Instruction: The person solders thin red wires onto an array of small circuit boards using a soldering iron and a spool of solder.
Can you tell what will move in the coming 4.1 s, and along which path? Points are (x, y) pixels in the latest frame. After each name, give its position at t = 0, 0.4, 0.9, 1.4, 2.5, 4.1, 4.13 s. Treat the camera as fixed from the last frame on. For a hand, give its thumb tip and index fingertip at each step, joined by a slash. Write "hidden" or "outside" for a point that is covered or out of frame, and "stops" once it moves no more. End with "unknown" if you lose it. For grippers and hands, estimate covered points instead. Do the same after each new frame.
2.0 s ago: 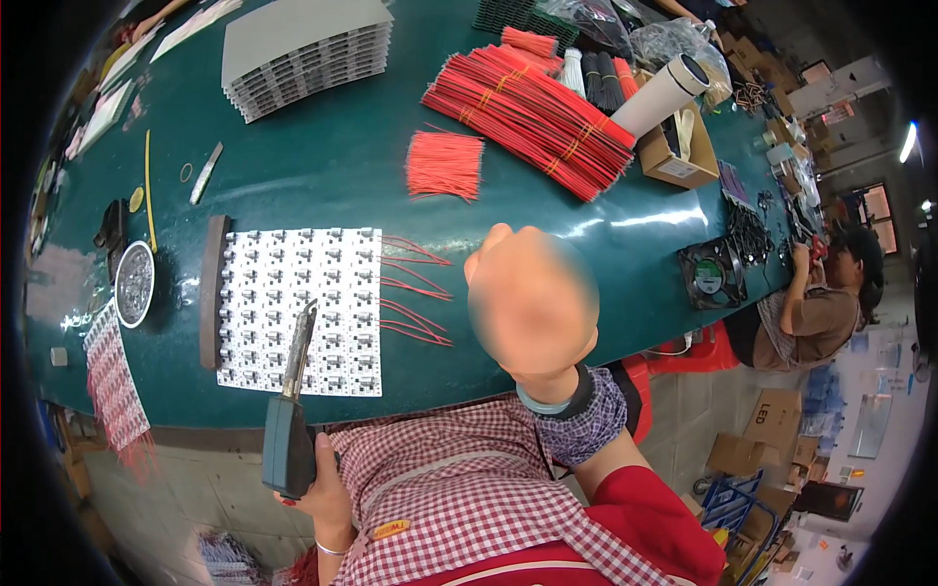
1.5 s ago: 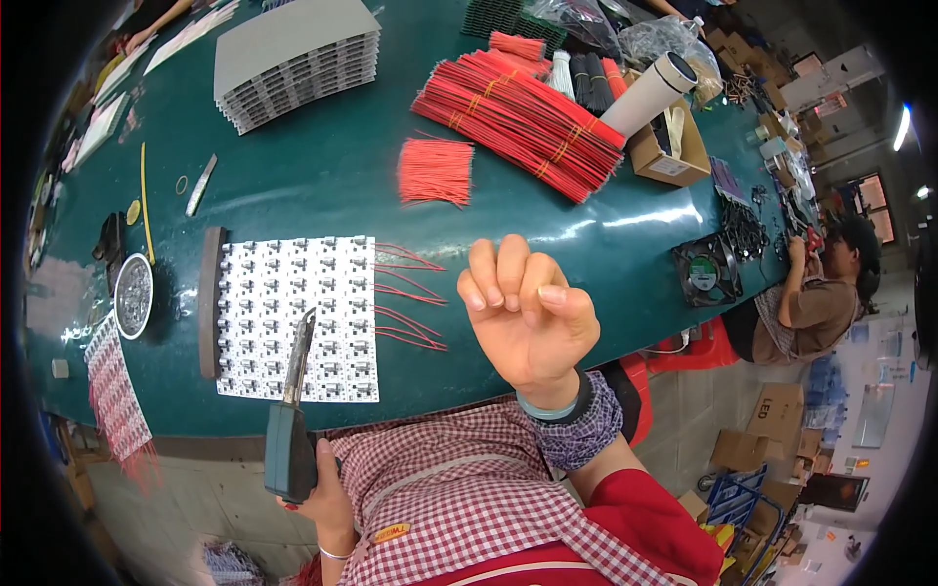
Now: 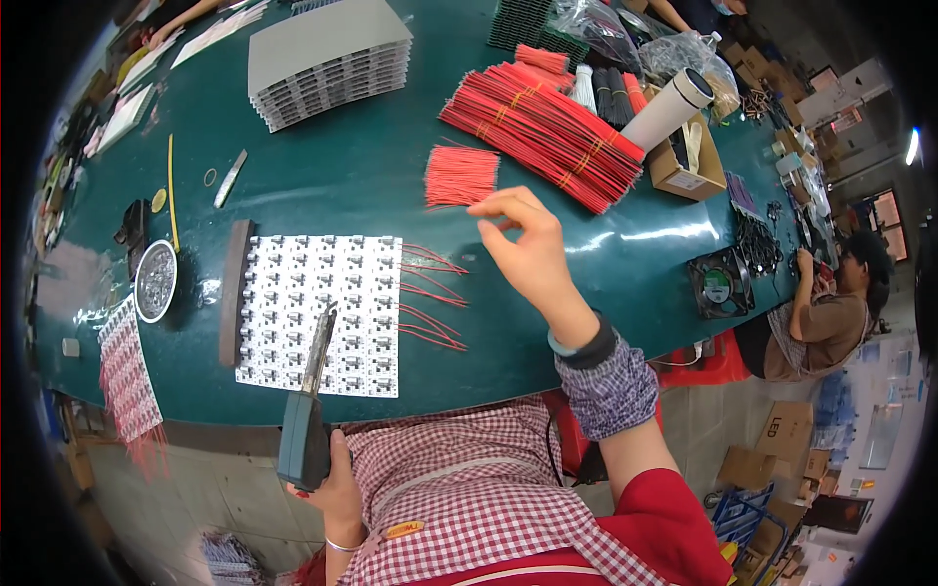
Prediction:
soldering iron with dark green handle: (305, 410) (302, 411) (310, 406) (312, 403) (331, 435) (362, 442) (362, 443)
small bunch of short red wires: hidden hidden (451, 192) (451, 193) (414, 346) stops
left hand: (329, 432)/(310, 418) (326, 433)/(307, 421) (338, 429)/(326, 420) (337, 428)/(316, 413) (358, 465)/(336, 444) (376, 469)/(365, 454) (376, 468)/(365, 453)
right hand: (485, 226)/(474, 213) (452, 202)/(450, 189) (453, 199)/(455, 196) (455, 193)/(456, 189) (430, 352)/(419, 345) stops

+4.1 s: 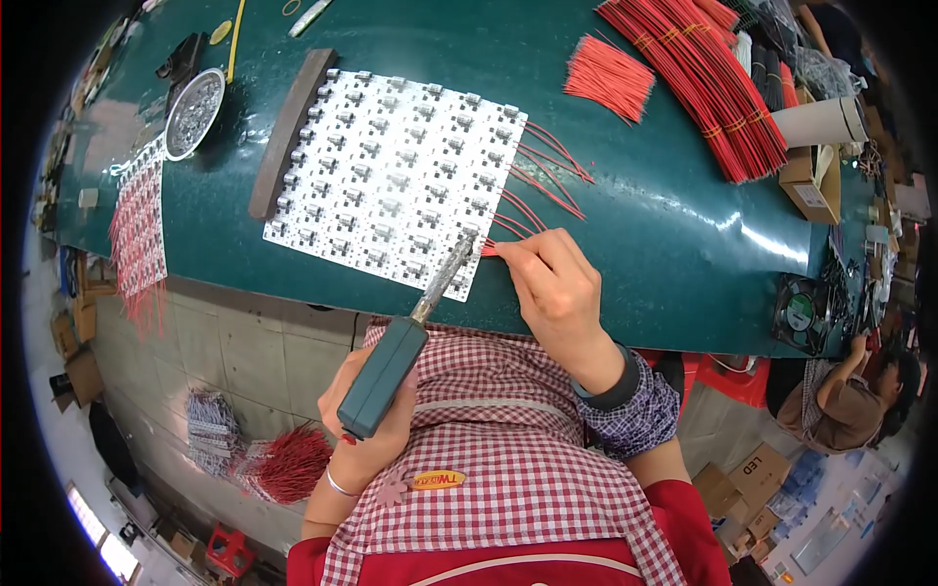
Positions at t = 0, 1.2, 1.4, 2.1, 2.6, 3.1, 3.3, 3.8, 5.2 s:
soldering iron with dark green handle: (399, 344) (400, 356) (395, 354) (402, 364) (408, 361) (393, 370) (392, 368) (412, 373) (397, 389)
small bunch of short red wires: (492, 249) (494, 251) (533, 279) (483, 273) (484, 270) (482, 271) (485, 274) (482, 276) (477, 293)
left hand: (406, 378)/(399, 359) (405, 388)/(400, 373) (405, 387)/(397, 372) (405, 390)/(398, 376) (406, 393)/(402, 387) (399, 397)/(391, 383) (402, 396)/(392, 382) (412, 398)/(401, 387) (402, 409)/(394, 397)
right hand: (514, 261)/(507, 246) (514, 266)/(506, 249) (552, 289)/(548, 276) (501, 284)/(498, 270) (502, 284)/(496, 267) (503, 283)/(497, 269) (503, 288)/(497, 274) (497, 289)/(493, 273) (496, 303)/(490, 293)

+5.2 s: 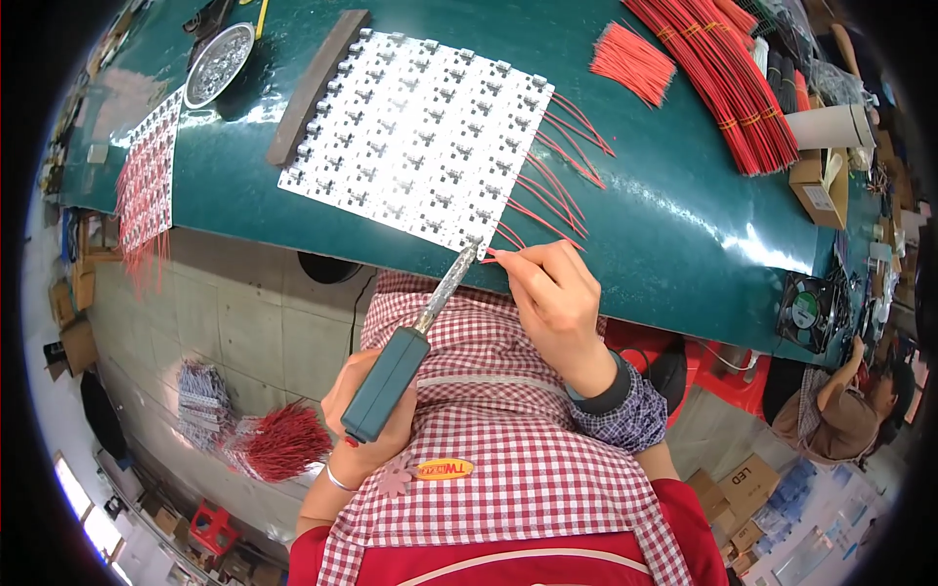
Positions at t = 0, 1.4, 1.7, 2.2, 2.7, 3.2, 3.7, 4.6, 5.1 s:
soldering iron with dark green handle: (402, 352) (398, 353) (399, 352) (406, 351) (406, 351) (384, 356) (373, 348) (376, 337) (370, 339)
small bunch of short red wires: (492, 256) (492, 257) (494, 263) (489, 265) (489, 264) (498, 277) (456, 251) stops
left hand: (405, 374)/(398, 360) (402, 378)/(397, 363) (403, 377)/(399, 362) (406, 376)/(402, 366) (406, 377)/(403, 371) (395, 378)/(386, 362) (384, 370)/(373, 356) (380, 368)/(372, 354) (378, 363)/(369, 350)
right hand: (511, 269)/(506, 255) (510, 265)/(503, 253) (513, 269)/(507, 256) (506, 276)/(499, 262) (505, 275)/(499, 263) (514, 284)/(511, 272) (475, 260)/(465, 249) stops

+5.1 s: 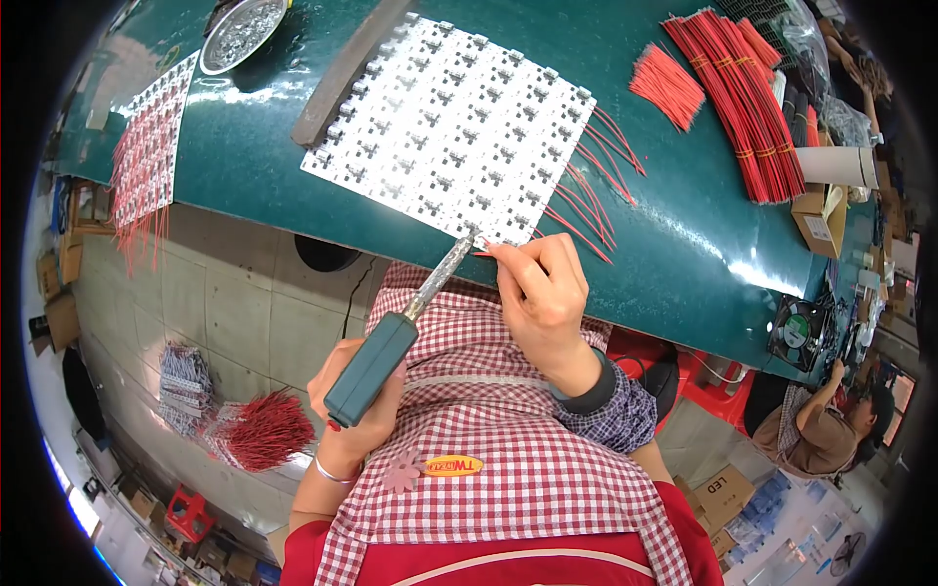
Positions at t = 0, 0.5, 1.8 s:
right hand: (504, 261)/(499, 247) (506, 261)/(501, 247) (516, 245)/(511, 233)

